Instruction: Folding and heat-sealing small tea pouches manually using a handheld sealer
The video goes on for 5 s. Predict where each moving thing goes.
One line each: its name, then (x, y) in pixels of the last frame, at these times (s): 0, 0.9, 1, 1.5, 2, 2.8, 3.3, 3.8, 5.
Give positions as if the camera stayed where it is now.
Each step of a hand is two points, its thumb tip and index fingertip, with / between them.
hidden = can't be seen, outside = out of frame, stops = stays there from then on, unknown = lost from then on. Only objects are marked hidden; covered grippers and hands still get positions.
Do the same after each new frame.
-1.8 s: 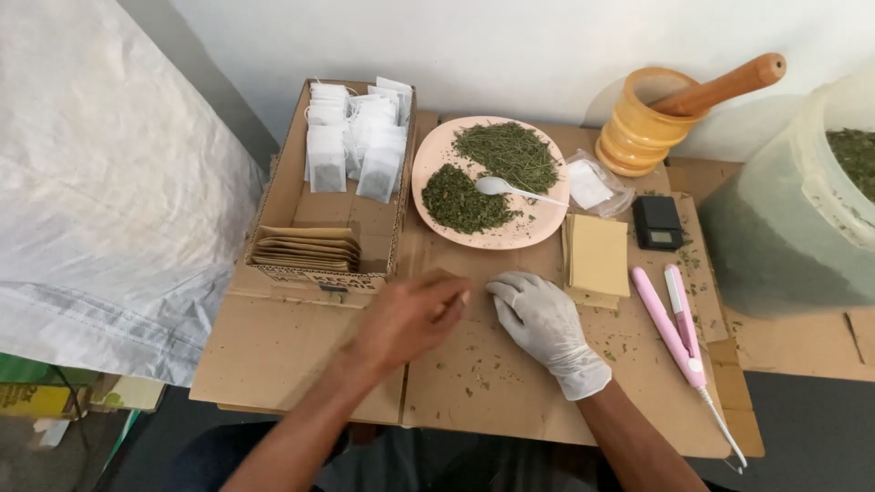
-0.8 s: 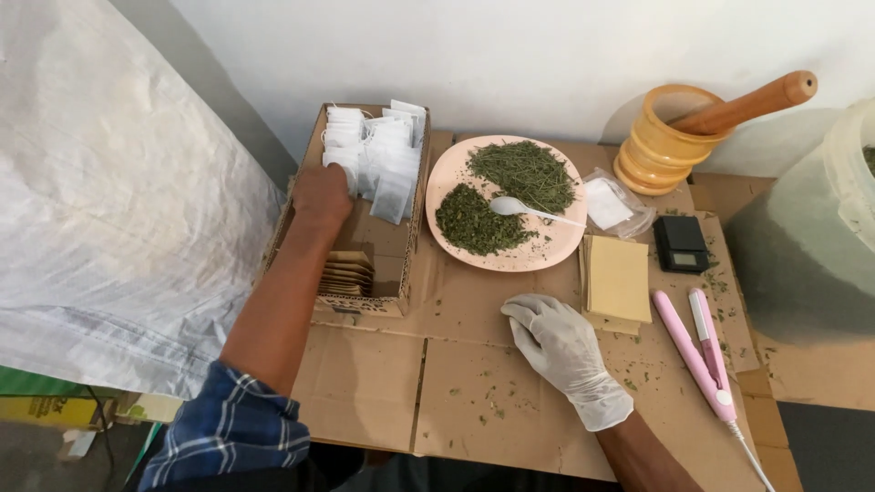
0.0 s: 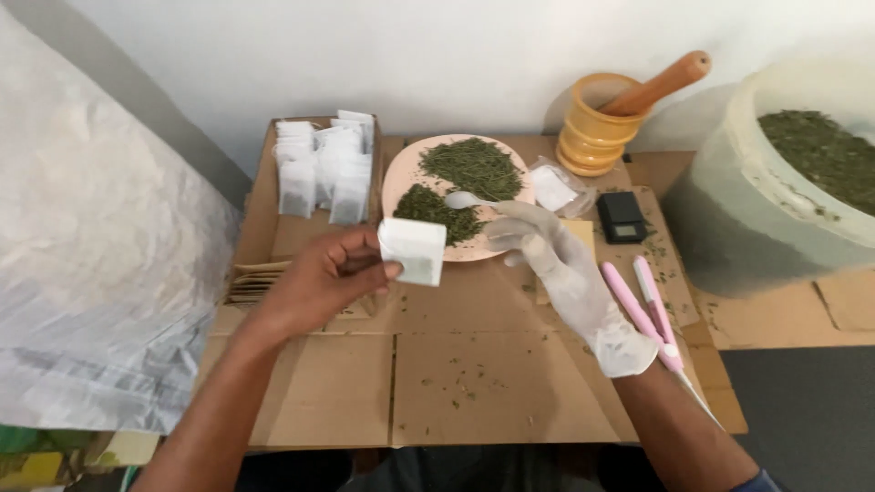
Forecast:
white filled tea bag: (413, 251) (501, 292) (501, 298) (497, 295) (526, 287) (530, 305) (544, 329) (469, 268) (506, 292)
pink handheld heat sealer: (647, 312) (647, 312) (647, 312) (647, 312) hidden hidden hidden (645, 309) (620, 314)
left hand: (395, 272)/(398, 260) (480, 297)/(489, 279) (478, 294)/(484, 286) (461, 280)/(475, 286) (430, 320)/(433, 306) (507, 309)/(504, 248) (525, 335)/(526, 258) (453, 274)/(448, 217) (486, 293)/(484, 250)
right hand: (528, 236)/(502, 208) (501, 279)/(483, 219) (506, 277)/(486, 218) (495, 278)/(487, 276) (527, 264)/(523, 263) (549, 281)/(543, 281) (560, 292)/(552, 292) (625, 304)/(668, 308) (597, 337)/(605, 285)

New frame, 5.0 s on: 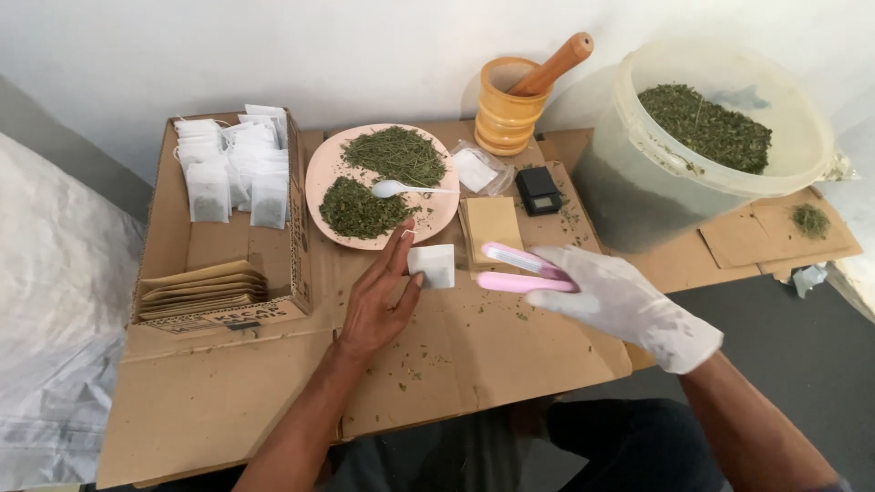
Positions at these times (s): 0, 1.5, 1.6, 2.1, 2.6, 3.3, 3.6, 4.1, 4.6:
pink handheld heat sealer: (541, 275) (479, 263) (479, 263) (472, 260) (472, 259) (471, 257) (469, 256) (470, 255) (475, 259)
left hand: (419, 274)/(411, 231) (426, 278)/(430, 238) (426, 278)/(429, 237) (416, 274)/(414, 230) (419, 274)/(414, 230) (424, 276)/(413, 229) (423, 275)/(411, 228) (425, 276)/(413, 231) (429, 280)/(421, 234)
right hand: (525, 300)/(527, 252) (462, 279)/(462, 252) (460, 277)/(458, 251) (455, 275)/(452, 247) (454, 274)/(451, 248) (454, 271)/(454, 248) (452, 271)/(453, 248) (453, 270)/(454, 249) (450, 277)/(451, 247)

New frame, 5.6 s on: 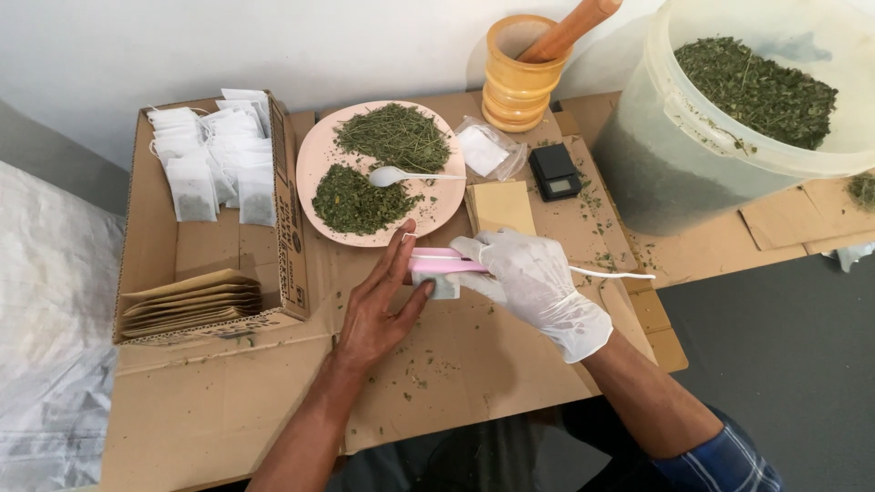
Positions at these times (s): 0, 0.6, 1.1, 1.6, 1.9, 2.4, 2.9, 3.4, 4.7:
pink handheld heat sealer: (477, 262) (476, 260) (476, 261) (475, 258) (472, 260) (470, 259) (463, 261) (459, 266) (459, 270)
left hand: (429, 285)/(413, 236) (427, 285)/(410, 234) (429, 288)/(408, 235) (429, 287)/(404, 233) (430, 288)/(400, 228) (430, 288)/(396, 228) (425, 285)/(389, 226) (419, 281)/(390, 227) (421, 285)/(401, 232)

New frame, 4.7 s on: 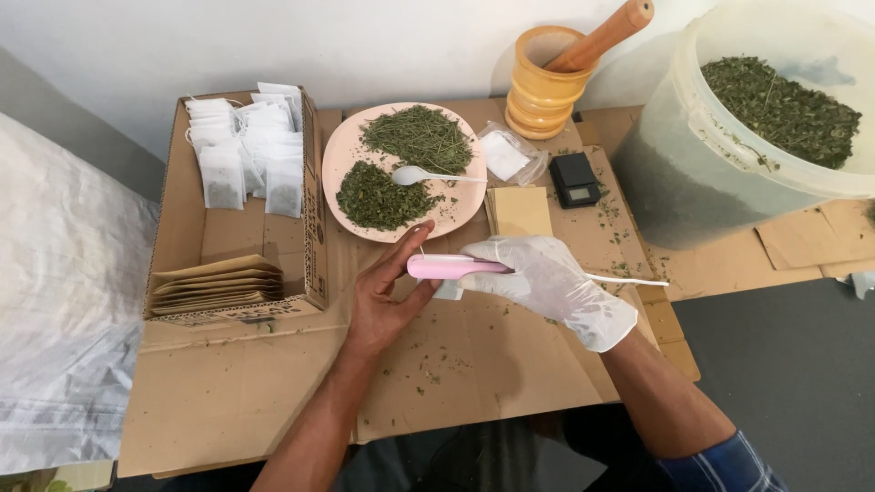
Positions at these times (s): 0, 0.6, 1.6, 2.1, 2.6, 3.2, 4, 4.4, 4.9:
white filled tea bag: (443, 282) (445, 282) (446, 288) (448, 290) (434, 273) (411, 260) stops
pink handheld heat sealer: (479, 268) (480, 268) (479, 270) (484, 271) (570, 253) (623, 271) (619, 277) stops
left hand: (441, 279)/(425, 227) (442, 282)/(429, 231) (442, 282)/(430, 230) (443, 280)/(424, 224) (422, 268)/(397, 214) (399, 258)/(366, 212) (400, 254)/(378, 210) stops
right hand: (465, 281)/(462, 255) (466, 279)/(463, 257) (465, 281)/(462, 256) (465, 285)/(465, 252) (551, 271)/(562, 221) (594, 284)/(623, 246) (561, 263)/(564, 241) (530, 268)/(531, 248) (535, 258)/(535, 251)

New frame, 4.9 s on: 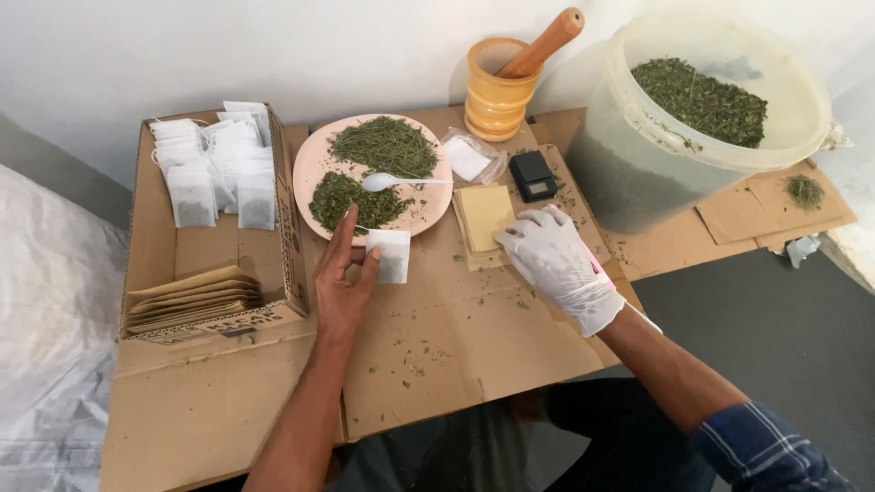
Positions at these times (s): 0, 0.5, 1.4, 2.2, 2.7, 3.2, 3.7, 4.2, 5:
white filled tea bag: (388, 257) (390, 255) (393, 260) (414, 276) (406, 273) (402, 274) (396, 267) (449, 212) (406, 314)
brown paper envelope: (488, 217) (493, 221) (492, 185) (406, 300) (396, 283) (392, 282) (383, 251) (372, 263) (362, 304)
left hand: (371, 250)/(349, 208) (371, 250)/(351, 207) (379, 255)/(347, 208) (402, 265)/(391, 208) (392, 268)/(383, 210) (393, 271)/(378, 209) (385, 258)/(356, 202) (356, 258)/(296, 196) (352, 304)/(313, 231)
right hand: (503, 248)/(502, 242) (502, 257)/(505, 247) (534, 185)/(518, 174) (426, 249)/(408, 247) (406, 262)/(391, 232) (408, 264)/(384, 233) (406, 261)/(394, 246) (465, 195)/(444, 154) (386, 294)/(387, 290)

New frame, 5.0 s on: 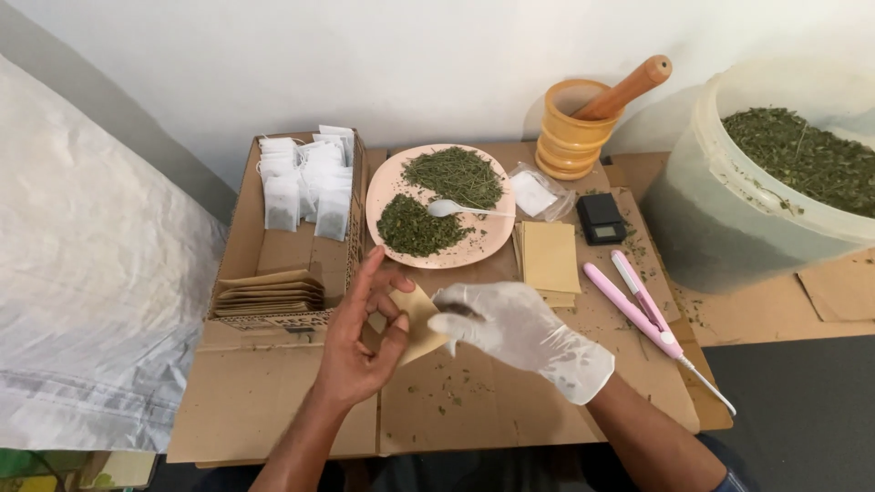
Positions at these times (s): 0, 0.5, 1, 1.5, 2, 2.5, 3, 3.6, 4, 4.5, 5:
white filled tea bag: (450, 342) (461, 336) (467, 347) (463, 359) (462, 360) (459, 365) (471, 355) (474, 365) (476, 371) (487, 368) (483, 357)
brown paper envelope: (410, 324) (427, 302) (440, 313) (444, 329) (446, 331) (447, 330) (441, 333) (442, 339) (448, 350) (451, 352) (452, 338)
left hand: (400, 323)/(376, 250) (452, 337)/(431, 281) (456, 346)/(442, 301) (450, 351)/(446, 304) (454, 351)/(445, 297) (452, 363)/(449, 302) (433, 355)/(441, 279) (434, 372)/(448, 289) (451, 376)/(459, 303) (476, 381)/(466, 307) (475, 357)/(458, 294)
right hand: (433, 319)/(435, 315) (447, 304)/(466, 319) (441, 319)/(475, 339) (447, 305)/(466, 338) (440, 309)/(456, 329) (471, 312)/(477, 329) (444, 327)/(446, 322) (466, 325)/(479, 325) (479, 345)/(490, 345) (476, 360)/(473, 350) (463, 338)/(467, 332)

